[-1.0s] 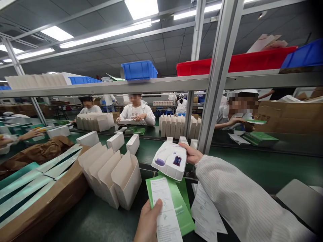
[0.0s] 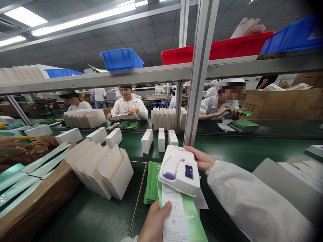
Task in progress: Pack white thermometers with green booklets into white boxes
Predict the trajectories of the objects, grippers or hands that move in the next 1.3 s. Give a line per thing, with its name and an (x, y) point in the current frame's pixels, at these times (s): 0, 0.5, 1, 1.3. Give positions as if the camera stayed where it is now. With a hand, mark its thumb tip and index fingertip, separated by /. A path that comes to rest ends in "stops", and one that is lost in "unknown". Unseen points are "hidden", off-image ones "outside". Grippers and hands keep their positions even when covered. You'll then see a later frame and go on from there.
white thermometer in plastic tray with batteries: (179, 170) (201, 202) (205, 204) (205, 202)
green booklet with white leaflet: (179, 214) (205, 240) (209, 240) (207, 234)
left hand: (172, 200)/(173, 197) (197, 207)/(199, 195) (201, 206)/(203, 190) (193, 197)/(207, 193)
right hand: (183, 149)/(178, 150) (197, 167)/(193, 168) (201, 170)/(196, 172) (203, 171)/(198, 173)

